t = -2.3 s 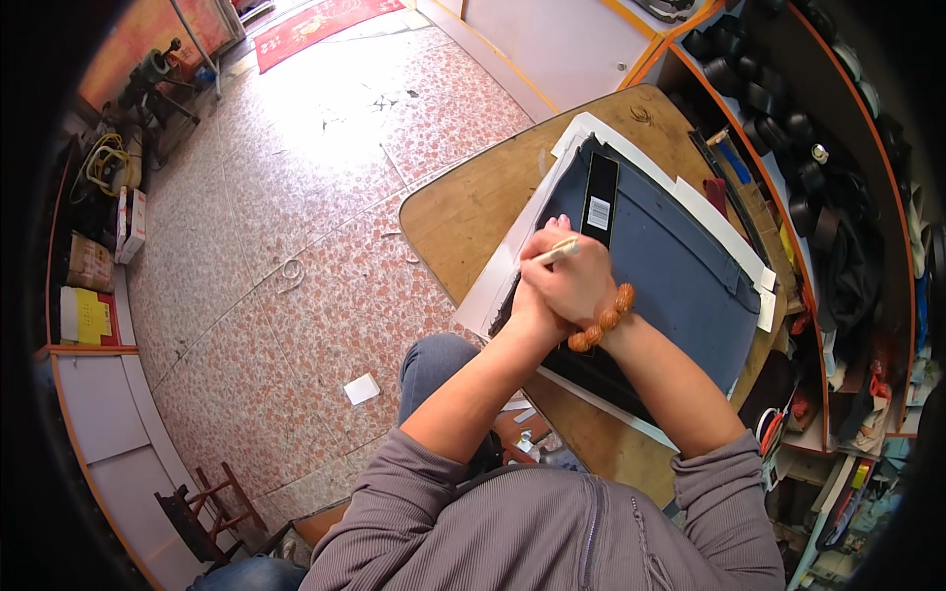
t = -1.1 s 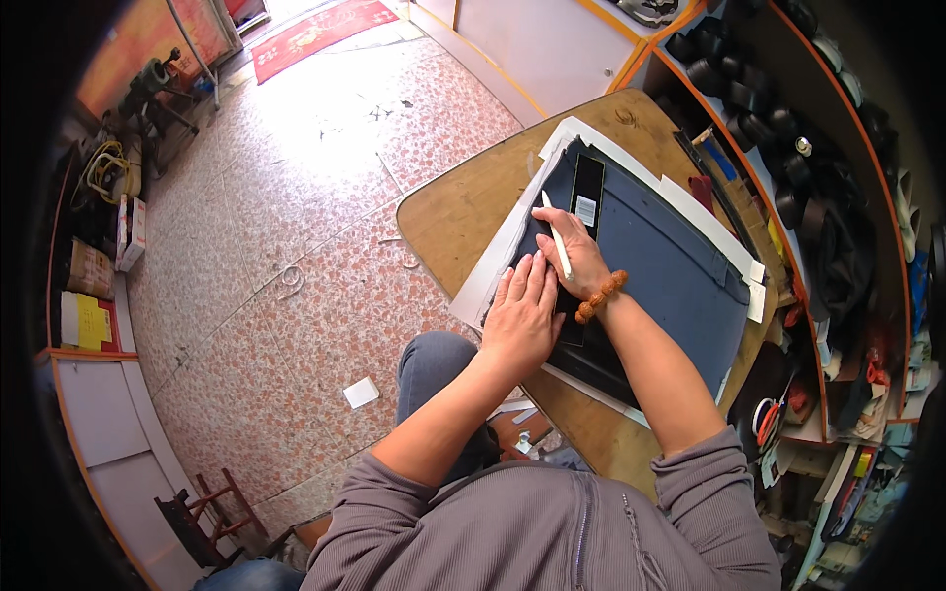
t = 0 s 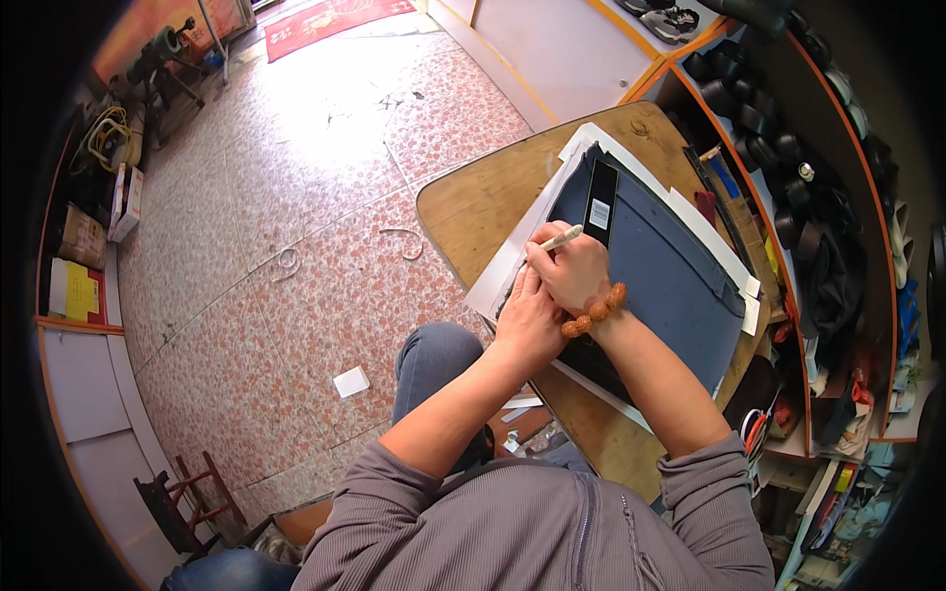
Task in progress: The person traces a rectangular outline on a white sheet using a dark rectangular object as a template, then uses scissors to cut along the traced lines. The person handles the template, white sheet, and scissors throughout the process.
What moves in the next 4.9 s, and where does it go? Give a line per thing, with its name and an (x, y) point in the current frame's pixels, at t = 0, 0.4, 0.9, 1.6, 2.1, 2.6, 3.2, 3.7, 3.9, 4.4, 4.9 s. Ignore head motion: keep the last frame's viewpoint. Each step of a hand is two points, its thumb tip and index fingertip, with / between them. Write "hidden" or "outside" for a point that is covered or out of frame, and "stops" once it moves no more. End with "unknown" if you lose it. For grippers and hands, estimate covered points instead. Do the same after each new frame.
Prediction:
white pen: (559, 239) (554, 238) (531, 273) (530, 287) (532, 278) (557, 256) (543, 266) (543, 249) (548, 245) (555, 274) (553, 275)
left hand: (573, 314)/(572, 271) (572, 317)/(572, 278) (563, 307)/(566, 268) (560, 305)/(562, 267) (567, 307)/(568, 268) (564, 311)/(555, 265) (546, 327)/(539, 286) (564, 328)/(537, 283) (565, 326)/(542, 281) (549, 321)/(535, 273) (555, 331)/(542, 282)
right hand: (530, 246)/(535, 250) (527, 249)/(531, 252) (505, 287)/(509, 284) (503, 305)/(508, 302) (503, 296)/(508, 290) (545, 255)/(539, 231) (533, 257)/(530, 236) (531, 252)/(533, 223) (533, 240)/(534, 218) (538, 263)/(535, 244) (536, 269)/(531, 251)

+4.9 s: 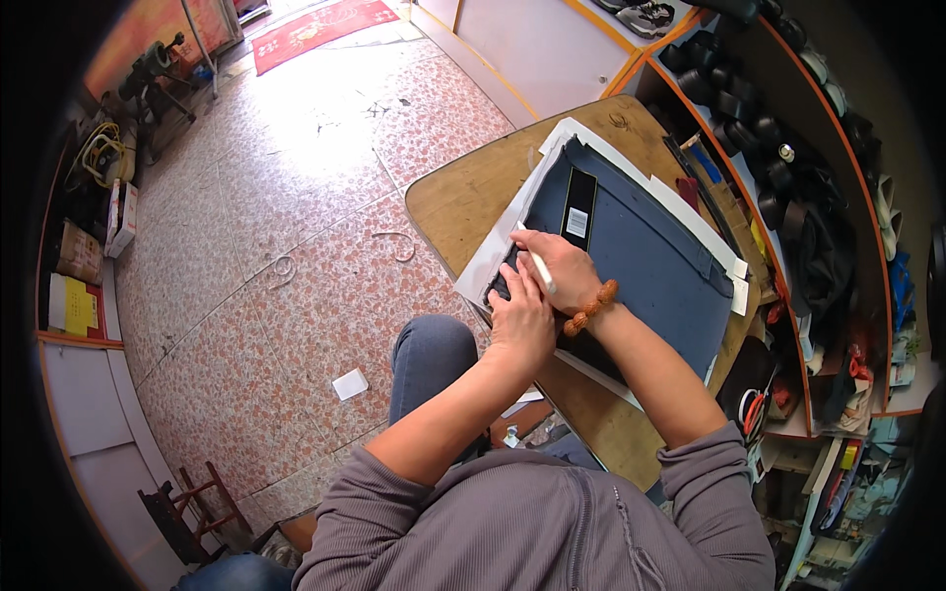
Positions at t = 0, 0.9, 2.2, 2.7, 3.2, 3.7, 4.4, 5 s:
white pen: (538, 262) (545, 223) (518, 248) (512, 261) (518, 251) (529, 235) (569, 201) (574, 202)
left hand: (544, 318)/(529, 271) (561, 313)/(540, 274) (546, 319)/(540, 293) (534, 307)/(533, 276) (537, 311)/(537, 278) (557, 321)/(545, 279) (558, 328)/(539, 247) (551, 324)/(538, 238)
right hand: (521, 256)/(516, 239) (517, 229)/(525, 231) (493, 267)/(499, 262) (486, 285)/(493, 278) (490, 277)/(495, 272) (505, 251)/(508, 247) (541, 194)/(535, 194) (558, 198)/(563, 179)

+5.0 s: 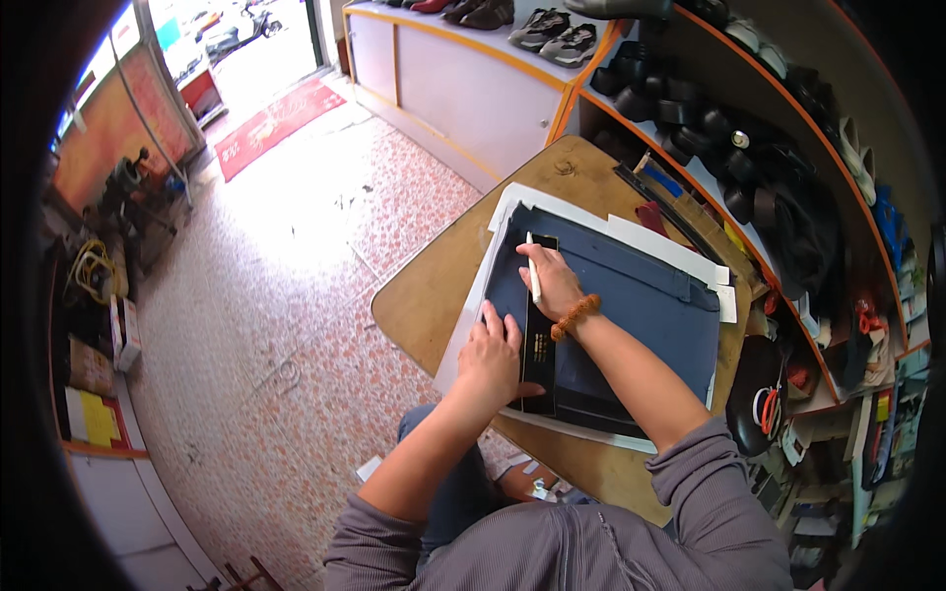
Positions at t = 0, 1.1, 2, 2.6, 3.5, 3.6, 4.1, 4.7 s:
white pen: (534, 270) (524, 254) (523, 241) (525, 238) (556, 223) (554, 223) (554, 213) (540, 208)
left hand: (536, 393)/(505, 316) (514, 268)/(516, 249) (511, 268)/(516, 245) (511, 265)/(516, 240) (535, 251)/(522, 222) stops
right hand: (517, 271)/(517, 251) (514, 256)/(512, 232) (516, 247)/(510, 221) (518, 240)/(512, 218) (546, 219)/(548, 204) (545, 219)/(547, 204) (538, 206)/(533, 206) (522, 206)/(517, 207)

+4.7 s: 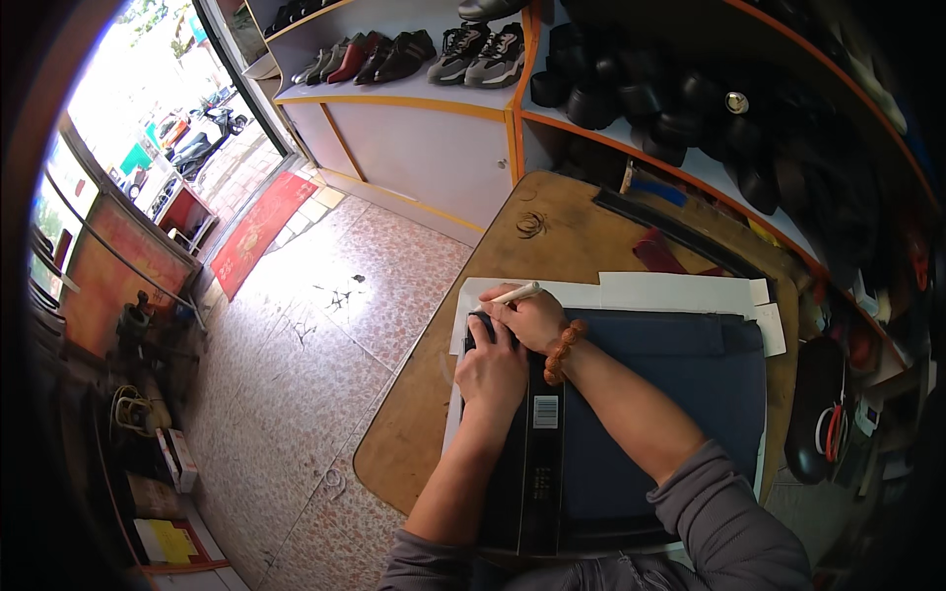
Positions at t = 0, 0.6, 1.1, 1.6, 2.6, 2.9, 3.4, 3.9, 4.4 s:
white pen: (510, 295) (499, 294) (510, 284) (513, 280) (606, 396) (708, 481) (767, 545) (733, 572) (728, 571)
left hand: (521, 346)/(492, 314) (520, 343)/(497, 315) (522, 341)/(496, 309) (527, 341)/(496, 309) (516, 336)/(491, 310) (511, 331)/(487, 307) (476, 422)/(468, 400) (472, 578)/(462, 566) (468, 578)/(461, 566)
right hand: (485, 304)/(483, 301) (481, 303)/(482, 302) (486, 299)/(488, 301) (494, 297)/(497, 299) (590, 403)/(585, 372) (689, 485)/(703, 454) (754, 541)/(778, 520) (721, 570)/(742, 553) (722, 565)/(739, 549)

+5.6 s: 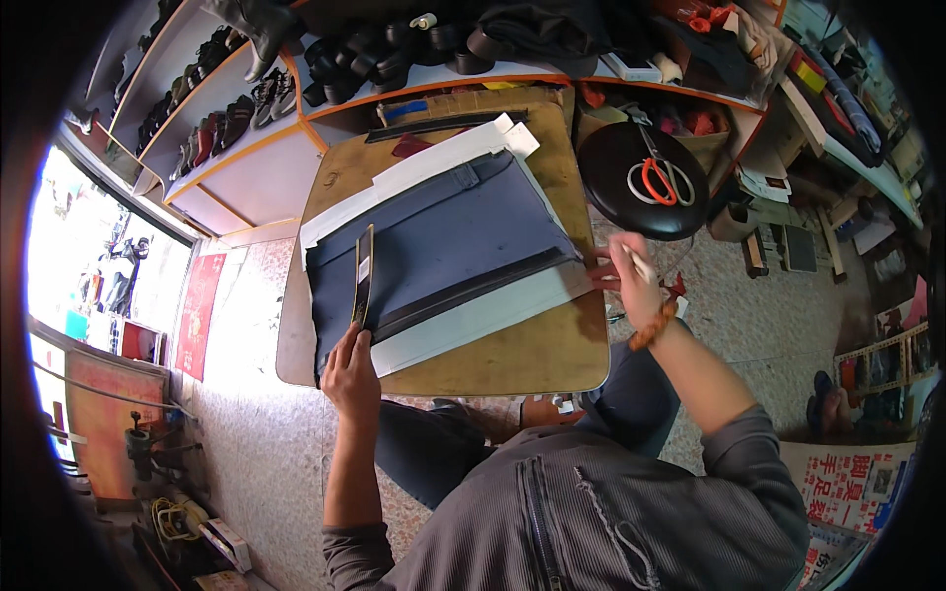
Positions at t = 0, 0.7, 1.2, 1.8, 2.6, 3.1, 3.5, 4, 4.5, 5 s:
white pen: (640, 266) (546, 110) (591, 224) (540, 277) (540, 297) (539, 307) (541, 308) (553, 293) (563, 282) (558, 281)
black ruler with barcode label: (362, 281) (370, 277) (375, 275) (432, 240) (662, 173) (628, 170) stops
dark blue rectangular template: (440, 244) (400, 193) (424, 253) (424, 252) (424, 252) (424, 252) (424, 252) (419, 260) stops
left hand: (361, 345)/(364, 331) (298, 228)/(297, 219) (371, 337)/(377, 323) (394, 345)/(398, 329) (462, 333)/(450, 303) (417, 353)/(421, 327) (413, 356)/(418, 334) (389, 347)/(373, 340) (382, 366)/(347, 355) (385, 352)/(369, 318)
right hand: (612, 247)/(608, 245) (509, 103)/(511, 106) (560, 234)/(555, 215) (516, 308)/(512, 254) (658, 173)/(662, 146) (533, 321)/(516, 296) (537, 308)/(527, 296) (535, 299)/(533, 278) (548, 294)/(544, 263) (545, 299)/(540, 266)

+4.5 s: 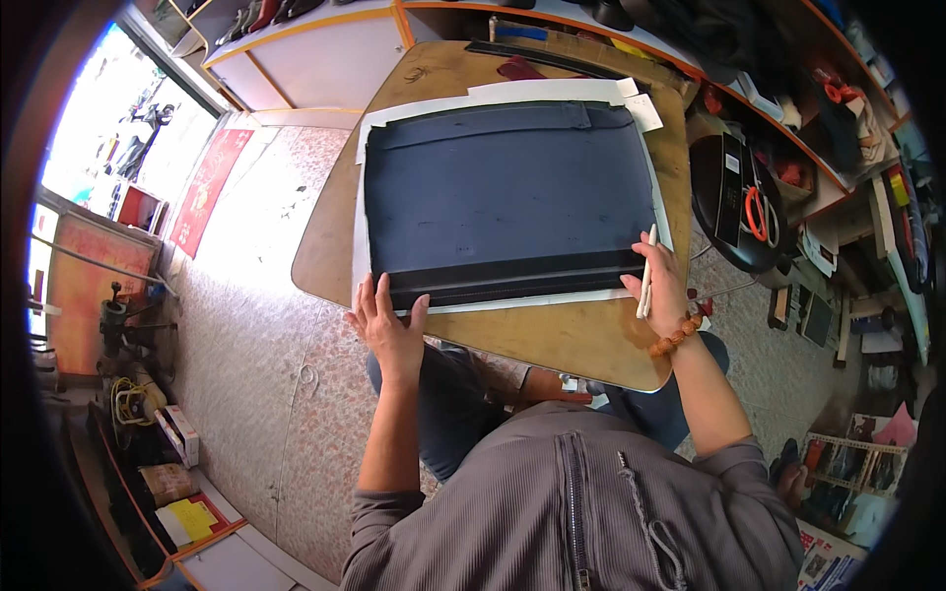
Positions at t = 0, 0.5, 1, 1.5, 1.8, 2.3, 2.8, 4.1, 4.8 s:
white pen: (647, 273) (642, 271) (645, 276) (648, 276) (653, 276) (644, 283) (614, 278) (636, 217) (633, 209)
left hand: (421, 299)/(384, 276) (431, 285)/(424, 241) (527, 297)/(537, 270) (532, 312)/(553, 289) (495, 304)/(497, 286) (447, 299)/(416, 262) (414, 302)/(387, 262) (420, 246)/(373, 219) (582, 313)/(573, 266)
right hand: (626, 280)/(637, 247) (623, 284)/(631, 249) (623, 291)/(632, 253) (628, 293)/(633, 251) (634, 292)/(638, 250) (643, 264)/(632, 253) (610, 281)/(615, 253) (634, 218)/(633, 195) (616, 205)/(615, 181)

